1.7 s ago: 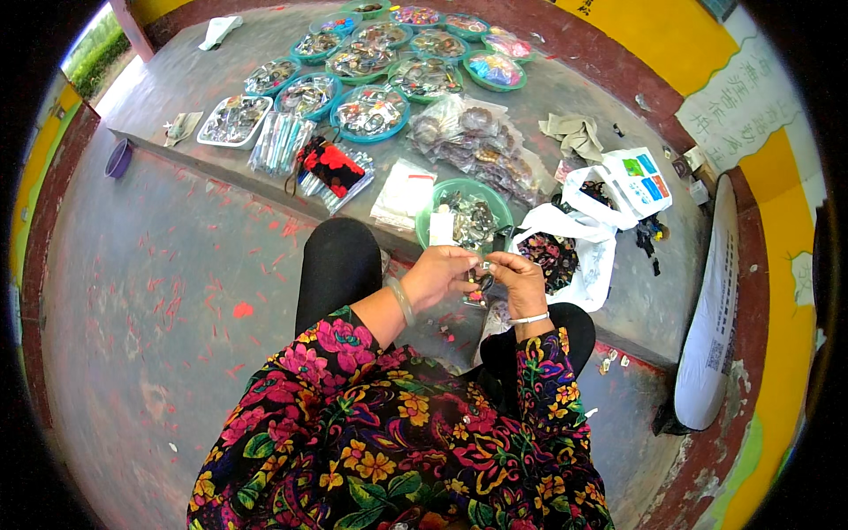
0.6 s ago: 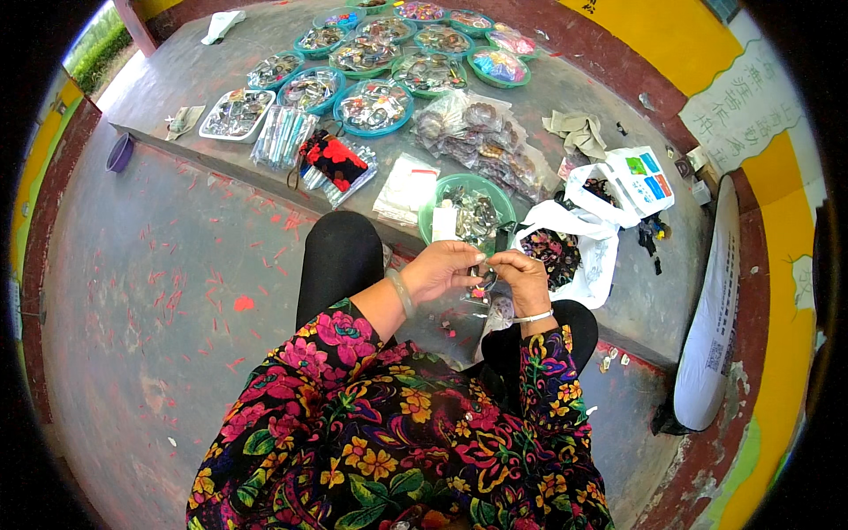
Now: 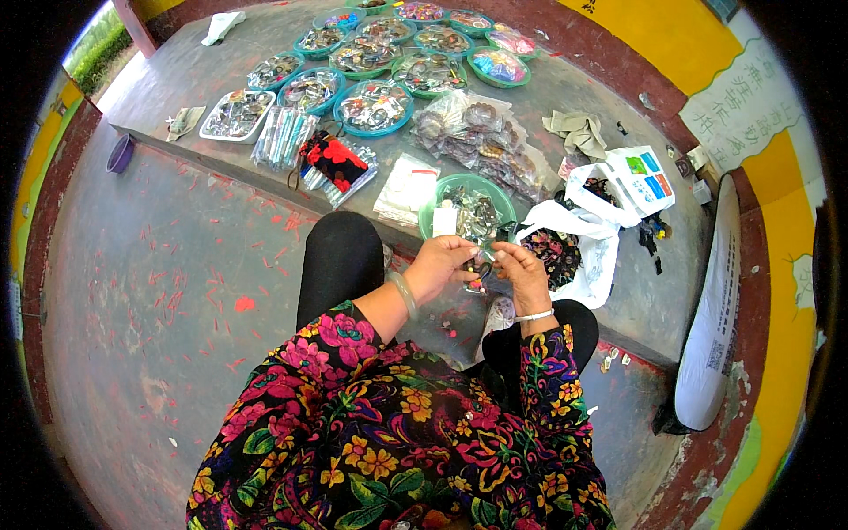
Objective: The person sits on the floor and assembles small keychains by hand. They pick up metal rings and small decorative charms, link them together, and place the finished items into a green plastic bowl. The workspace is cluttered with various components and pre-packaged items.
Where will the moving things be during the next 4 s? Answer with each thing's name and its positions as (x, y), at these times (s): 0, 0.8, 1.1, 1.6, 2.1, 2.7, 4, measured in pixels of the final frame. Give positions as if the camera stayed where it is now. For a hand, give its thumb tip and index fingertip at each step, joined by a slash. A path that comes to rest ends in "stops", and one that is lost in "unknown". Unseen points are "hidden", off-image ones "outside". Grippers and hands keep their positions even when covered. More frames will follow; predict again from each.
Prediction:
clear packet with black beaded hair tie: (478, 272) (485, 272) (488, 272) (488, 271) (491, 277) (482, 286) (534, 315)
left hand: (474, 248)/(479, 251) (485, 252)/(487, 261) (488, 254)/(489, 264) (486, 251)/(486, 261) (491, 261)/(489, 267) (489, 275)/(486, 275) (521, 338)/(514, 343)
right hand: (498, 256)/(495, 246) (495, 258)/(495, 258) (498, 257)/(495, 261) (500, 259)/(497, 260) (506, 257)/(503, 259) (497, 266)/(498, 267) (572, 306)/(565, 306)

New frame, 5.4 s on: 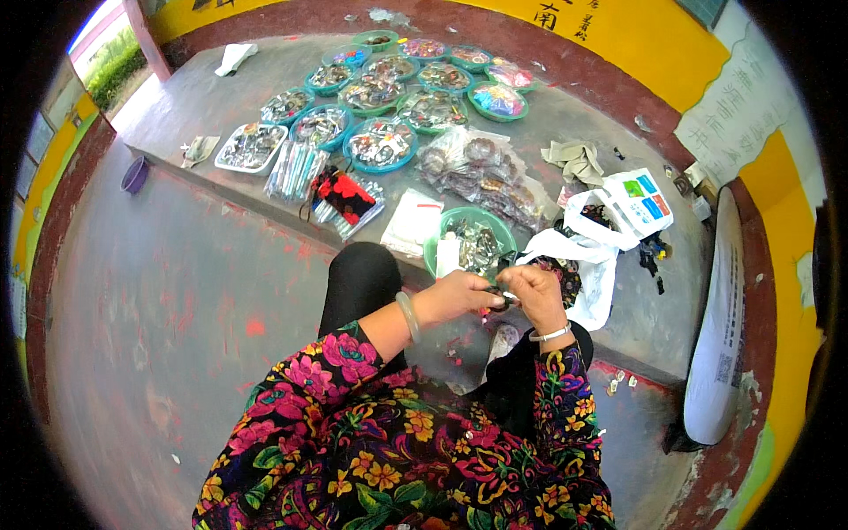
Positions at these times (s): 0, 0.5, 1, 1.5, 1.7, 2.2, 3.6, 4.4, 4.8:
clear packet with black beaded hair tie: (497, 298) (484, 278) (486, 285) (485, 285) (477, 273) (480, 278) (474, 272) (518, 282) (495, 270)
left hand: (499, 300)/(500, 304) (488, 265)/(491, 268) (482, 264)/(487, 272) (478, 261)/(484, 269) (466, 253)/(474, 259) (471, 257)/(480, 262) (457, 246)/(468, 249) (423, 240)/(436, 240) (429, 245)/(441, 246)
right hand: (510, 274)/(504, 280) (494, 267)/(492, 269) (498, 271)/(496, 274) (504, 267)/(497, 278) (488, 280)/(484, 288) (487, 284)/(486, 293) (484, 288)/(480, 290) (524, 282)/(523, 284) (499, 262)/(497, 264)

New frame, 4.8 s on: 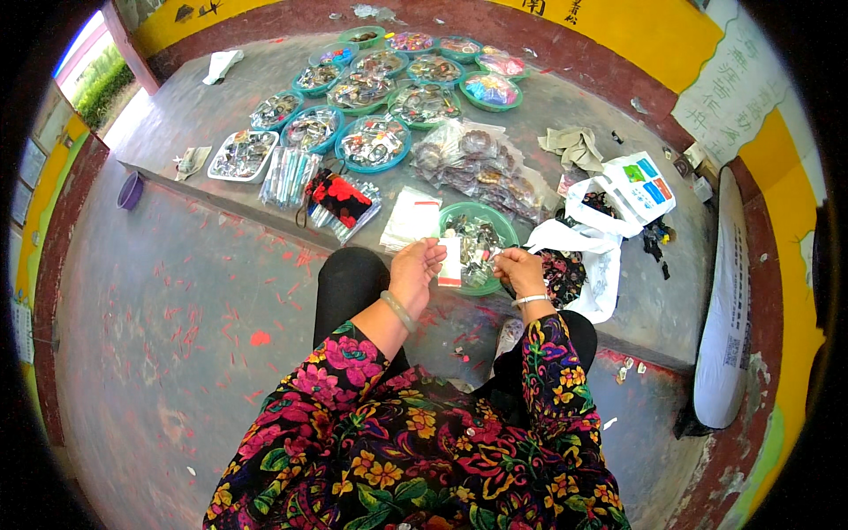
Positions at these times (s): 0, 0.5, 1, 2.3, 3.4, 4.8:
small stack of clear bags with red strip: (449, 261) (449, 261) (449, 261) (507, 236) (479, 269) (484, 283)
left hand: (423, 242)/(435, 242) (433, 250)/(443, 253) (439, 270)/(432, 266) (487, 255)/(491, 250) (483, 273)/(485, 262) (487, 293)/(490, 280)
right hand: (496, 256)/(495, 257) (493, 256)/(489, 257) (558, 253)/(549, 252) (524, 242)/(519, 246) (495, 256)/(499, 259) (519, 246)/(516, 250)

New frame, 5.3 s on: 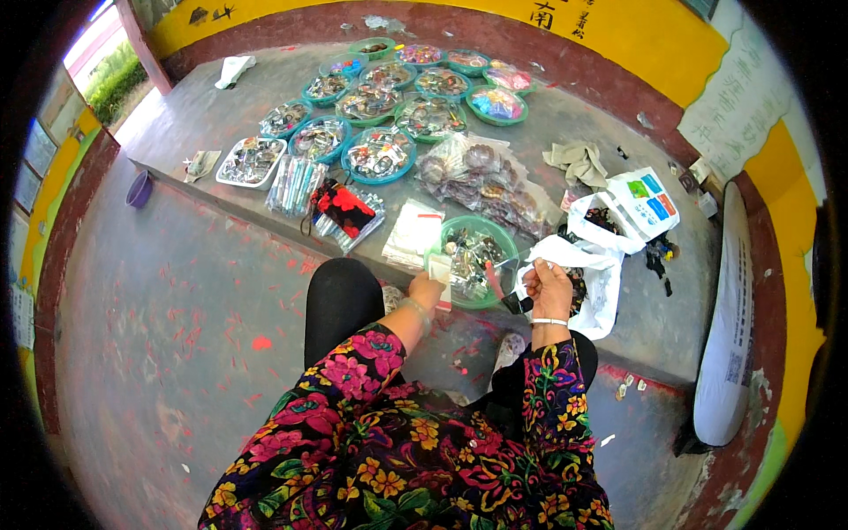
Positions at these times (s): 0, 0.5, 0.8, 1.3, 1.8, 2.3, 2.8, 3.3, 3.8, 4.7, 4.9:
small stack of clear bags with red strip: (440, 277) (450, 258) stops
single clear bag with red strip: (506, 274) (497, 276) (494, 257) (476, 252) (485, 273) (486, 274) (485, 273) (490, 273) (489, 275) stops
left hand: (442, 285)/(444, 276) (444, 274)/(441, 258) (478, 277)/(478, 261) (467, 257)/(473, 261) (474, 267)/(480, 274) (475, 270)/(481, 270) (475, 270)/(478, 272) (479, 277)/(484, 273) (484, 281)/(489, 277) (471, 276)/(474, 274) (470, 274)/(473, 274)
right hand: (542, 258)/(537, 266) (530, 263)/(526, 267) (533, 262)/(532, 263) (503, 272)/(500, 266) (495, 279)/(490, 282) (493, 283)/(490, 282) (491, 287)/(489, 286) (493, 286)/(496, 287) (489, 291)/(500, 293) (506, 283)/(505, 276) (509, 282)/(505, 282)

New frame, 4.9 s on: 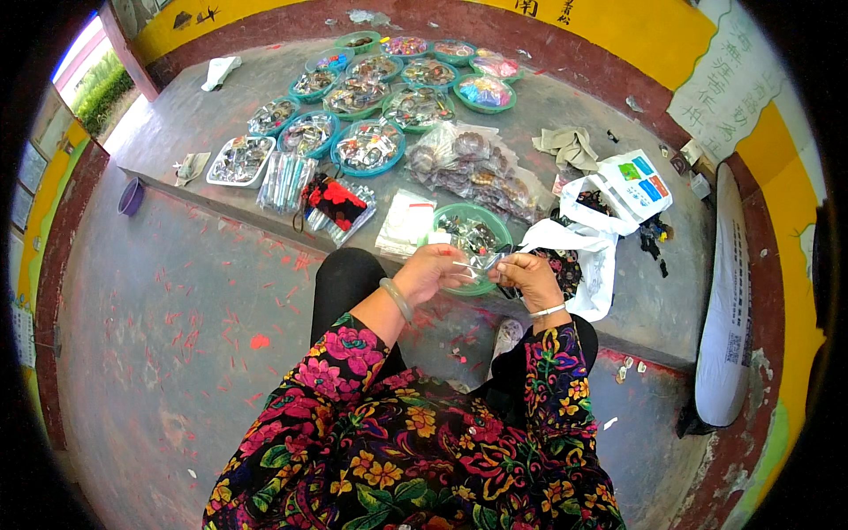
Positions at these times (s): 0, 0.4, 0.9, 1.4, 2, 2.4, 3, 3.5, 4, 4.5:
single clear bag with red strip: (480, 265) (478, 266) (480, 268) (475, 271) (479, 268) (469, 267) (461, 271) (470, 286) (474, 283) (479, 275)
left hand: (463, 259)/(466, 259) (469, 269)/(467, 268) (472, 266)/(473, 262) (473, 265)/(466, 264) (469, 262)/(464, 259) (459, 268)/(455, 265) (461, 279)/(457, 275) (468, 279)/(464, 277) (472, 281)/(468, 279) (470, 287)/(476, 272)
right hand: (502, 264)/(498, 265) (502, 264)/(497, 267) (496, 265)/(490, 266) (500, 254)/(486, 264) (505, 250)/(490, 256) (486, 272)/(484, 250) (470, 289)/(469, 281) (471, 299)/(477, 291) (472, 300)/(482, 298) (487, 279)/(483, 280)

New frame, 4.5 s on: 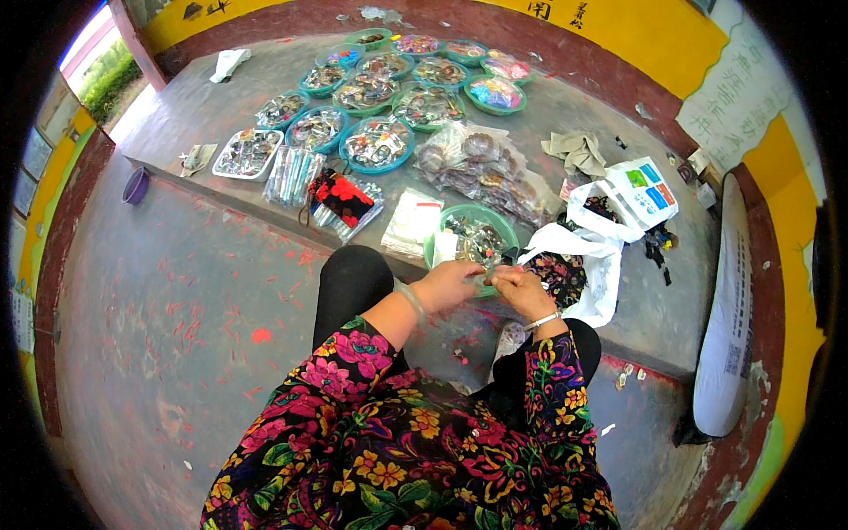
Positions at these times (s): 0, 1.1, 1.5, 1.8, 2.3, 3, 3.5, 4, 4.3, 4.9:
black hair tie with charm: hidden hidden hidden hidden hidden hidden hidden (574, 290) (587, 277) (604, 260)
left hand: (477, 289)/(483, 274) (481, 298)/(486, 287) (478, 291)/(484, 278) (483, 283)/(481, 272) (476, 271)/(478, 270) (476, 268)/(481, 266) (482, 280)/(484, 276) stops
right hand: (494, 281)/(490, 282) (487, 287)/(481, 291) (499, 278)/(494, 282) (502, 275)/(500, 269) (486, 282)/(487, 280) (574, 273)/(573, 275) (558, 293)/(559, 286) (573, 289)/(576, 286) (591, 275)/(593, 273) (608, 267)/(609, 265)

